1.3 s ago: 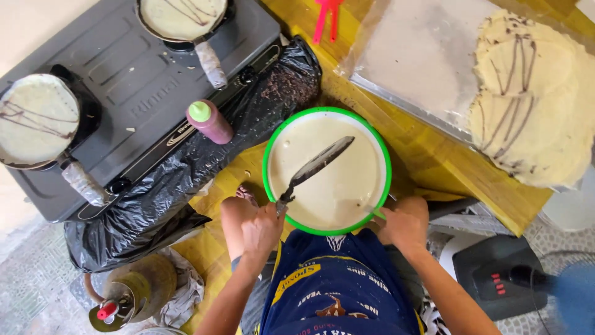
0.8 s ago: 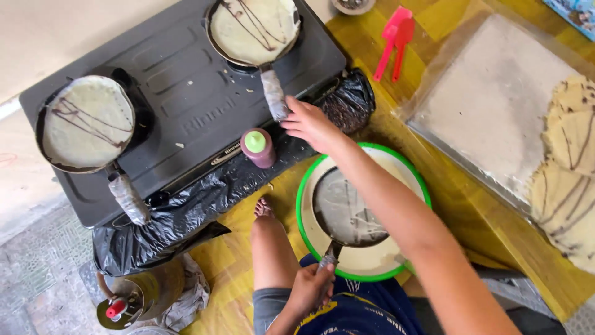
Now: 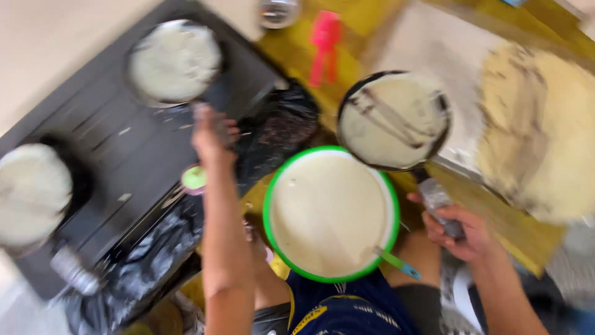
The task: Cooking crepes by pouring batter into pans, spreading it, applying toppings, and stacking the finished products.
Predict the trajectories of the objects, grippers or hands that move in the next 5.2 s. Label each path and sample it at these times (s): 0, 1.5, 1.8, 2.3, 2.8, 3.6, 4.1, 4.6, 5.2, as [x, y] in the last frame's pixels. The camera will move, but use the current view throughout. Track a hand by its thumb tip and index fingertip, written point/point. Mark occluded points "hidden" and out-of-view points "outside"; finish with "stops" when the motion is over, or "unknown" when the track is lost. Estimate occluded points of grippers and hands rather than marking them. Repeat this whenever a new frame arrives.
black frying pan with wrapped handle: [175, 63] [173, 77] stops
black frying pan with wrapped handle: [394, 121] [419, 73] [234, 166] [128, 263] [316, 233] [125, 252] [202, 221] [261, 198] outside
chocolate squeeze bottle with green cap: [194, 181] [194, 181] [199, 180] [207, 179] [334, 224] [241, 188] [211, 182] stops
red spatula: [333, 51] [333, 51] [333, 51] [333, 51] [333, 51] [333, 51] [333, 51] [344, 39] outside
crepe with chocolate stripes: [392, 121] [517, 101] stops
left hand: [206, 109]/[222, 116] [367, 259]/[356, 240] [313, 263]/[300, 245] [200, 329]/outside [312, 305]/[300, 315] [199, 327]/outside unknown
right hand: [439, 213]/[411, 199] [472, 161]/[485, 153] [302, 226]/[284, 241] [196, 193]/[216, 158] [344, 246]/[345, 203] [240, 208]/[246, 172] [339, 89]/[339, 77] [349, 69]/[360, 49] outside

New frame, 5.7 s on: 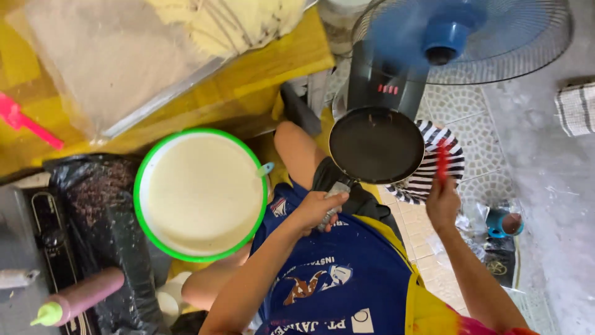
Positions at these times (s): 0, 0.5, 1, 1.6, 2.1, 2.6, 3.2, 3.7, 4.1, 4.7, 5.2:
black frying pan with wrapped handle: [377, 146] [357, 139] [158, 264] [128, 286] [153, 257] [137, 249] [116, 259] [104, 233] [151, 239] [143, 231] [122, 257]
white ladle with green handle: [264, 170] [264, 170] [264, 170] [256, 175] [212, 156] [183, 192] [123, 203] [151, 223] [175, 190] [177, 157] [237, 178]
red spatula: [442, 165] [431, 161] [89, 142] [68, 128] stops
left hand: [347, 194]/[339, 209] [321, 206]/[321, 223] [243, 296]/[245, 296] [222, 295]/[234, 312] [214, 284]/[215, 299] [195, 264]/[208, 273] [188, 273]/[211, 272] [188, 241]/[210, 243] [204, 251]/[216, 263] [214, 259]/[226, 266] [182, 293]/[178, 321]
right hand: [435, 179]/[440, 181] [425, 163]/[432, 165] [124, 147]/[106, 137] [280, 186]/[261, 167] [241, 131]/[240, 131] [237, 156]/[217, 148] [194, 161]/[168, 164] [219, 180]/[194, 187] [235, 166]/[218, 155] [244, 145]/[224, 130] [271, 162]/[267, 156]

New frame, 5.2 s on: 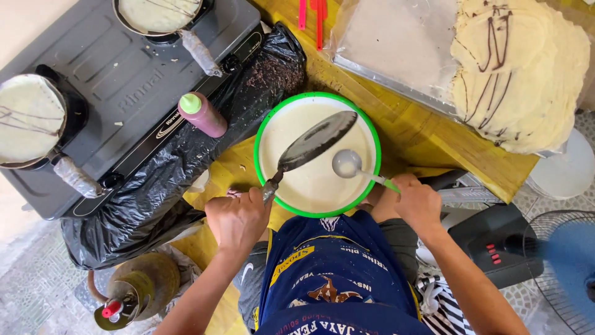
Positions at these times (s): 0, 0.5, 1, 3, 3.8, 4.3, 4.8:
black frying pan with wrapped handle: [318, 140] [319, 144] [304, 142] hidden [28, 126] stops
black frying pan with wrapped handle: [26, 121] [26, 121] [26, 121] [528, 34] [200, 78] [118, 200] [284, 161]
chocolate squeeze bottle with green cap: [203, 114] [203, 114] [203, 114] [203, 114] [198, 109] [195, 106] [305, 142]
white ladle with green handle: [367, 175] [362, 188] [376, 193] stops
left hand: [276, 195]/[255, 205] [281, 194]/[263, 201] [293, 204]/[295, 217] unknown
right hand: [399, 195]/[398, 187] [382, 199]/[374, 191] [274, 193]/[266, 182] [541, 114]/[556, 85] [268, 177]/[262, 189] [185, 127]/[203, 94] [319, 168]/[314, 136]

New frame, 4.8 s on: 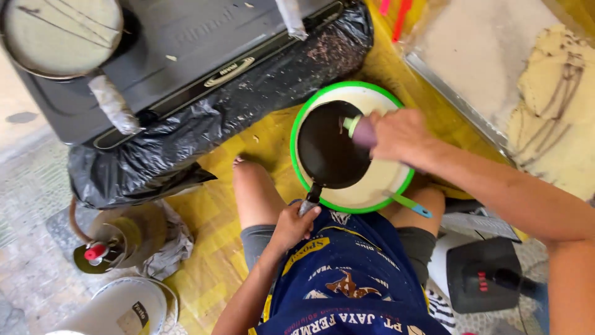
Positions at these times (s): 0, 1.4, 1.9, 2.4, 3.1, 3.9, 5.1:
black frying pan with wrapped handle: [335, 145] hidden hidden hidden hidden outside [337, 106]
chocolate squeeze bottle with green cap: [363, 131] [283, 54] stops
white ladle with green handle: [406, 202] [406, 202] [406, 202] [406, 202] [406, 202] [406, 202] [436, 161]
crepe with chocolate stripes: [569, 82] [569, 82] [569, 82] [560, 87] outside hidden hidden
right hand: [372, 162]/[373, 128] [380, 100]/[389, 85] [583, 77]/[578, 83] [586, 74]/[584, 77] outside [555, 89]/[576, 73] [471, 185]/[471, 183]

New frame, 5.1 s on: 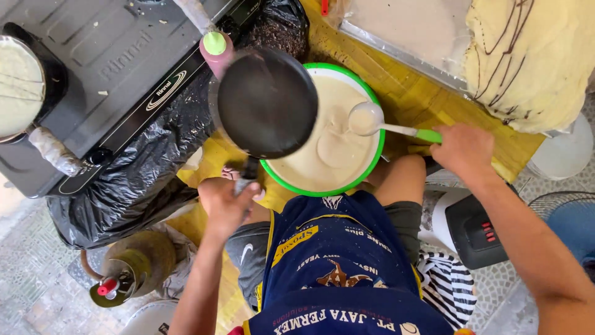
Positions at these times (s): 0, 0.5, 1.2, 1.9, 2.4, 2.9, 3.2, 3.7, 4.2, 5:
black frying pan with wrapped handle: [264, 103] [313, 102] [309, 95] [353, 121] [360, 111] [346, 111] [321, 111] [332, 115] [314, 109] [314, 116]
chocolate squeeze bottle with green cap: [218, 54] [218, 54] [218, 54] [218, 54] [218, 54] [218, 54] [218, 54] [218, 54] [218, 54] [186, 85]
white ladle with green handle: [395, 128] [359, 119] [364, 108] [377, 120] [385, 137] [381, 137] [403, 123] [378, 158] [365, 164] [380, 165]
left hand: [256, 183]/[251, 200] [293, 154]/[289, 169] [308, 167]/[311, 179] [320, 173]/[307, 184] [324, 179]/[318, 188] [313, 176]/[307, 188] [295, 176]/[278, 185] [281, 166]/[266, 172] [286, 172]/[271, 174] [311, 180]/[293, 195]
right hand: [433, 144]/[435, 142] [407, 150]/[402, 132] [421, 144]/[410, 127] [411, 156]/[414, 138] [428, 174]/[431, 155] [422, 172]/[424, 157] [428, 164]/[434, 150] [402, 176]/[401, 181] [381, 172]/[378, 175] [181, 107]/[193, 75]

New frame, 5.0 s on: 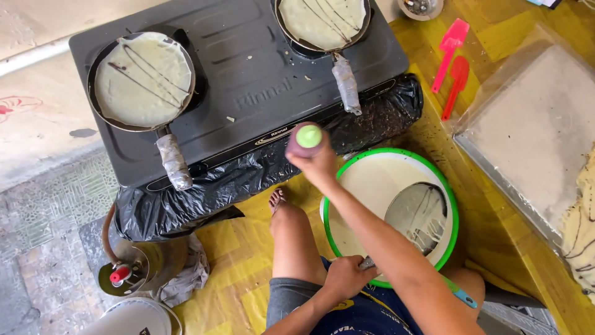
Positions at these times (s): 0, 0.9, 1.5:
black frying pan with wrapped handle: [323, 19] outside [571, 196]
black frying pan with wrapped handle: [416, 220] [366, 51] [335, 12]
chocolate squeeze bottle with green cap: [308, 142] [290, 146] [290, 146]
left hand: [376, 269]/[353, 276] [356, 118]/[356, 135] [324, 58]/[335, 74]
right hand: [289, 155]/[311, 130] [439, 69]/[416, 64] [566, 301]/[540, 269]

